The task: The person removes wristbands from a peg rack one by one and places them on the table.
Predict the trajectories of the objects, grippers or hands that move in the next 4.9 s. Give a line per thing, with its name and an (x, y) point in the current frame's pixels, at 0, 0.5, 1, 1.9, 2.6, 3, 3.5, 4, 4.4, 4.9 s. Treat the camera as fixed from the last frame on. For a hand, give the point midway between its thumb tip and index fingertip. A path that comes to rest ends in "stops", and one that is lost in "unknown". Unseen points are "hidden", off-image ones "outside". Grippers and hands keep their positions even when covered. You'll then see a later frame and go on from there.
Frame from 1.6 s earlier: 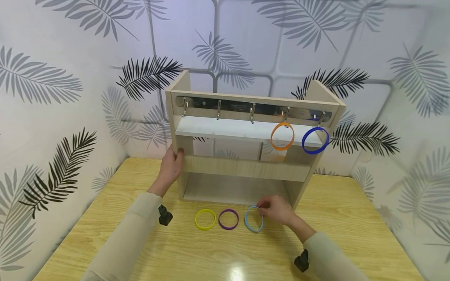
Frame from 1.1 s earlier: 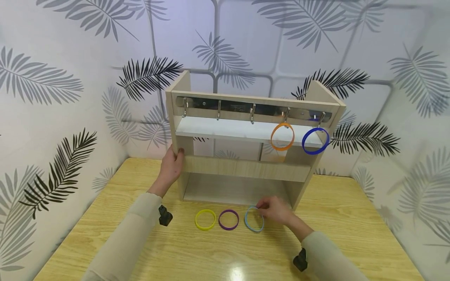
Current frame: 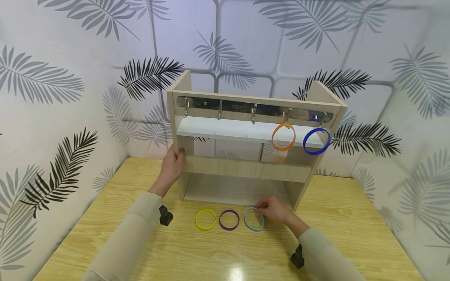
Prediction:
right hand: (255, 204) (255, 204) (258, 202) (267, 190) (277, 176) (285, 165) (292, 149) (293, 137) (292, 131) (290, 129)

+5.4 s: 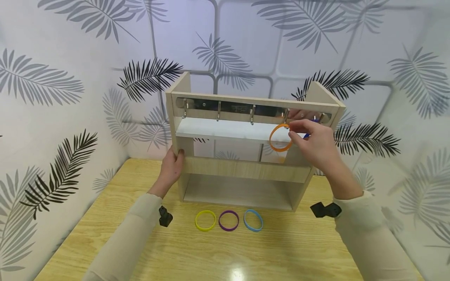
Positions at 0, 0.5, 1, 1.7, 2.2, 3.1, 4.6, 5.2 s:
orange wristband: (281, 137) (279, 138) (281, 138) (281, 137) (281, 140) (278, 163) (280, 201) (281, 209)
right hand: (285, 130) (284, 130) (284, 129) (285, 128) (285, 131) (281, 155) (280, 189) (280, 195)

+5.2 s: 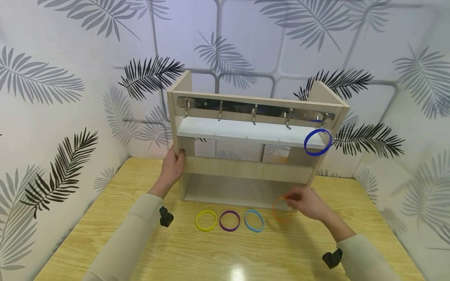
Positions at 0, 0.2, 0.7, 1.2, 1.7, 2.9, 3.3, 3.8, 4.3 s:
orange wristband: (283, 209) (283, 212) (282, 218) (283, 220) (283, 221) (280, 223) stops
right hand: (282, 196) (281, 198) (281, 202) (282, 204) (281, 205) (279, 208) stops

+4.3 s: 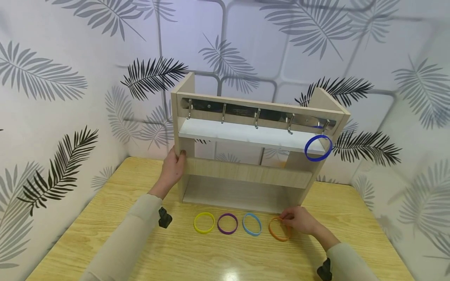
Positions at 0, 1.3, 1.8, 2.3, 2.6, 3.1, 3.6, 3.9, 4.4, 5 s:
right hand: (278, 214) (282, 213) (286, 208) (298, 191) (309, 176) (329, 151) (327, 141) (324, 143) stops

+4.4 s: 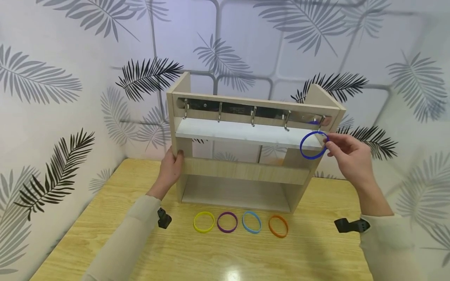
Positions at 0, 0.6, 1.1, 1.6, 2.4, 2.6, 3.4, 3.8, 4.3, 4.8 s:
dark blue wristband: (314, 144) (313, 146) (307, 158) (299, 172) (287, 197) (285, 202) (286, 217) (296, 220) (305, 226) (305, 230)
right hand: (320, 141) (320, 140) (314, 151) (304, 163) (291, 185) (289, 190) (289, 203) (299, 206) (307, 211) (308, 216)

